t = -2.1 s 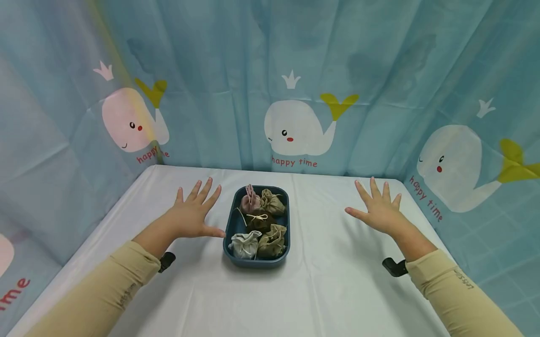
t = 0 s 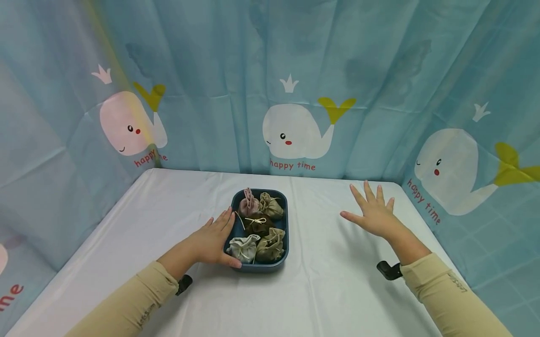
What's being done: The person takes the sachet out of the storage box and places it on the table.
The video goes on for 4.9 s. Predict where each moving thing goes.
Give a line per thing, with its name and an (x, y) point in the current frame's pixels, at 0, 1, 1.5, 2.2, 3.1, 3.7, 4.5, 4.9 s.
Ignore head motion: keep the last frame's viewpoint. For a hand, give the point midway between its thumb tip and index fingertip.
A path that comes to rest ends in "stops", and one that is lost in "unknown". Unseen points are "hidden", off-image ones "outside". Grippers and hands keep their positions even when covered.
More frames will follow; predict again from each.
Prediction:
right hand: (344, 200) (317, 189) (298, 196) (276, 216) (268, 237) (269, 240) (270, 235) (272, 228)

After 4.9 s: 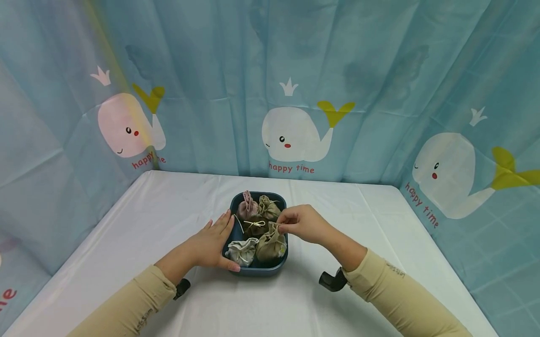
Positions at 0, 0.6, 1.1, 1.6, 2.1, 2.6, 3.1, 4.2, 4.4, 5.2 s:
khaki drawstring sachet: (272, 244) (278, 231) (290, 219) (307, 208) (312, 210) (309, 217) (310, 216) (315, 213) stops
right hand: (271, 231) (280, 218) (293, 205) (309, 193) (312, 196) (311, 204) (312, 203) (307, 194) (296, 198) (258, 224)

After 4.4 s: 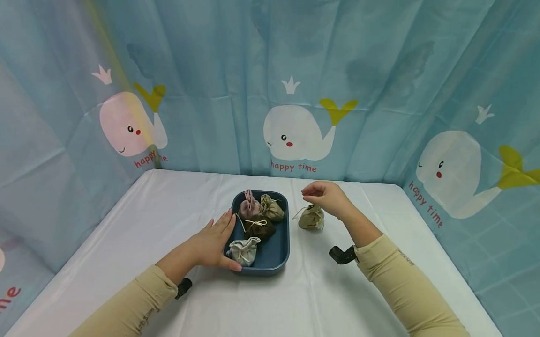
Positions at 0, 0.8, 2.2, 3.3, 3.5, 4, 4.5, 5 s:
light gray drawstring sachet: (244, 252) (244, 252) (243, 252) (247, 251) (251, 248) (265, 241) (279, 229) (301, 219)
right hand: (298, 197) (259, 224) (247, 244) (248, 235) (251, 230) (263, 216) (281, 205) (304, 194)

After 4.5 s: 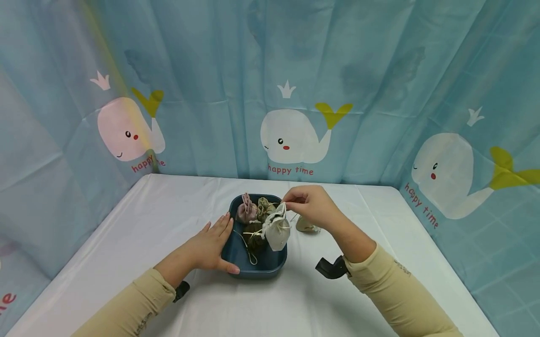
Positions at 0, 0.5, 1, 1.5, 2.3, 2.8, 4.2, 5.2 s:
light gray drawstring sachet: (276, 230) (297, 220) (321, 216) (329, 219) (332, 226) stops
right hand: (278, 207) (301, 196) (327, 194) (336, 199) (338, 207) (336, 209) (338, 198) (292, 210)

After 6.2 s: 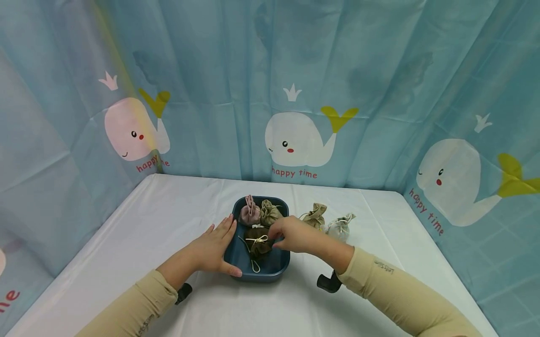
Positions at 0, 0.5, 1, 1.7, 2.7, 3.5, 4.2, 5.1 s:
dark brown drawstring sachet: (258, 242) (258, 242) (257, 240) (260, 246) (265, 246) (279, 227) (299, 220) (319, 229)
right hand: (266, 247) (265, 252) (260, 250) (259, 239) (264, 234) (281, 214) (305, 207) (327, 217)

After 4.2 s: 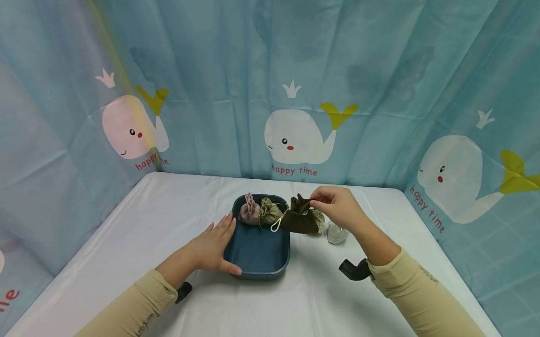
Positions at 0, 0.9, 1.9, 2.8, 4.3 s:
dark brown drawstring sachet: (299, 218) (319, 227) (320, 240) (320, 240) (314, 239)
right hand: (305, 205) (327, 215) (328, 226) (332, 221) (304, 199)

